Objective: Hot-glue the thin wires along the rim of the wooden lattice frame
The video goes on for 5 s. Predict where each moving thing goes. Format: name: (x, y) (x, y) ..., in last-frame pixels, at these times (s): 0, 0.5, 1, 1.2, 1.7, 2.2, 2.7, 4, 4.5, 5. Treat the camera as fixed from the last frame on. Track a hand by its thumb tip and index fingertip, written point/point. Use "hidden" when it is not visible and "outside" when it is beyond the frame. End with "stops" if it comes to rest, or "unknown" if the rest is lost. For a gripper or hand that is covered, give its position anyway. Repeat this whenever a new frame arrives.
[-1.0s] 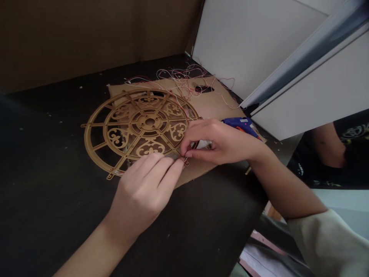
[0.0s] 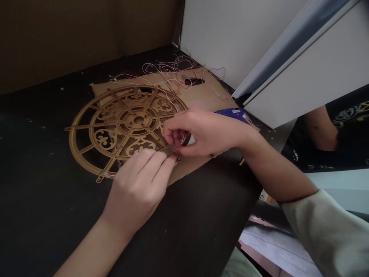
thin red and white wires: (176, 112) (175, 120) (176, 120) (176, 120) (175, 121) (176, 120) (175, 119) (173, 121) (171, 119) (170, 119)
left hand: (170, 167)/(174, 161) (168, 166)/(173, 156) (169, 165)/(173, 158) (166, 164)/(172, 157) (165, 163)/(174, 155) (165, 163)/(175, 152) (166, 164)/(171, 158) (163, 163)/(171, 152) stops
right hand: (179, 148)/(177, 147) (184, 152)/(184, 153) (182, 150)/(182, 155) (182, 149)/(183, 154) (182, 147)/(187, 152) (181, 148)/(189, 154) (178, 150)/(180, 155) (236, 75)/(236, 91) (226, 100)/(230, 102) (213, 87)/(211, 102)

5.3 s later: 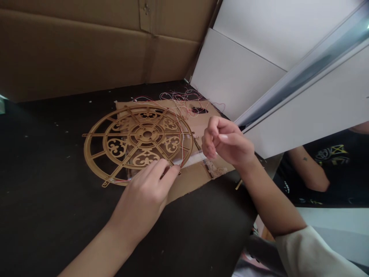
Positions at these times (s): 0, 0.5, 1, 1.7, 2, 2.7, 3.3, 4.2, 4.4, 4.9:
right hand: (218, 137)/(218, 138) (212, 147)/(214, 142) (211, 149)/(214, 145) (210, 151)/(214, 147) (210, 150)/(210, 140) (218, 124)/(212, 111) (234, 114)/(228, 122) (184, 171)/(183, 168) (185, 171)/(187, 167) (191, 151)/(196, 152)

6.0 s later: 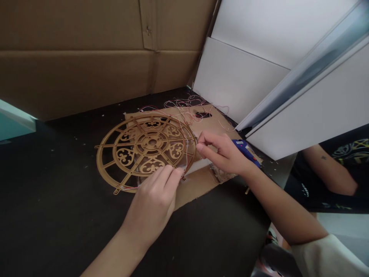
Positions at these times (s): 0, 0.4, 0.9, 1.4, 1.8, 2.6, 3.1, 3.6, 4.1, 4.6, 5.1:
left hand: (173, 182)/(184, 175) (173, 182)/(180, 181) (174, 181)/(179, 182) (173, 181)/(179, 180) (173, 180)/(180, 177) (174, 180)/(182, 174) (173, 181)/(180, 181) (172, 182)/(181, 178) (171, 181)/(179, 178) (170, 182)/(180, 176) (168, 182)/(178, 169)
right hand: (196, 148)/(204, 154) (192, 173)/(192, 171) (204, 155)/(210, 155) (192, 164)/(198, 164) (207, 193)/(227, 183) (182, 178)/(184, 175) (206, 134)/(215, 144) (195, 145)/(216, 154) (197, 141)/(214, 152) (196, 142)/(211, 153) (198, 139)/(209, 151)

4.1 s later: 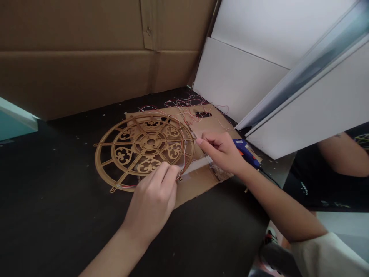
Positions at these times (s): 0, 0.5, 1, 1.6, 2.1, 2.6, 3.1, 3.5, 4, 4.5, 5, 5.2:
thin red and white wires: (185, 146) (184, 146) (181, 145) (176, 147) stops
left hand: (172, 179)/(180, 176) (171, 180)/(181, 174) (169, 181)/(178, 167) (183, 180)/(176, 160) (181, 180)/(182, 163) (179, 183)/(182, 180) (196, 197)/(189, 176) (205, 205)/(198, 201) (207, 215)/(198, 223) (205, 214)/(196, 216) (205, 213)/(197, 216) (206, 215)/(199, 213)
right hand: (197, 140)/(214, 151) (197, 140)/(211, 152) (198, 138)/(209, 149) (188, 153)/(191, 162) (188, 150)/(178, 170) (203, 149)/(185, 149) (206, 137)/(210, 158) (194, 148)/(200, 162) (184, 167)/(177, 161) (174, 185)/(169, 179) (172, 189)/(172, 186) (174, 186)/(181, 183)

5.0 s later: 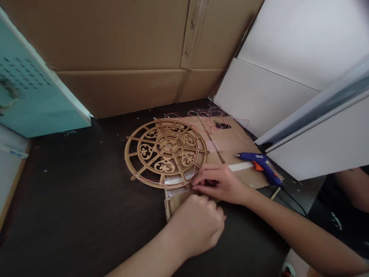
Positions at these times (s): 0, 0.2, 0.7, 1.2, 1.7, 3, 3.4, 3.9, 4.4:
left hand: (222, 219)/(214, 220) (224, 221)/(215, 219) (231, 230)/(212, 224) (225, 221)/(211, 223) (224, 221)/(211, 223) (203, 183)/(209, 184) (204, 181)/(207, 179) (202, 181)/(207, 178) (200, 181)/(205, 184)
right hand: (194, 189)/(194, 187) (196, 186)/(203, 185) (218, 194)/(221, 191) (224, 190)/(223, 181) (221, 190)/(221, 181) (209, 171)/(209, 177) stops

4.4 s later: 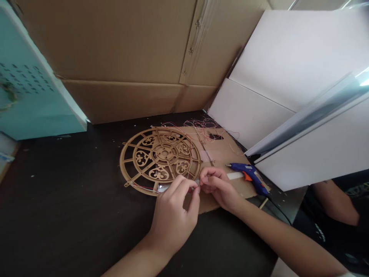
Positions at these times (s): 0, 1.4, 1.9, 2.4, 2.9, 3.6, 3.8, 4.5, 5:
left hand: (195, 190)/(199, 193) (194, 190)/(198, 189) (193, 189)/(197, 194) (194, 191)/(198, 192) (192, 191)/(195, 195) (191, 191)/(194, 198) (191, 191)/(195, 196) (193, 192)/(196, 197) (192, 192)/(194, 199)
right hand: (201, 180)/(202, 185) (200, 180)/(199, 186) (199, 180)/(198, 187) (198, 182)/(197, 188) (197, 183)/(197, 189) (197, 182)/(197, 189) (198, 182)/(197, 188) (198, 186)/(197, 191) (197, 187)/(196, 191)

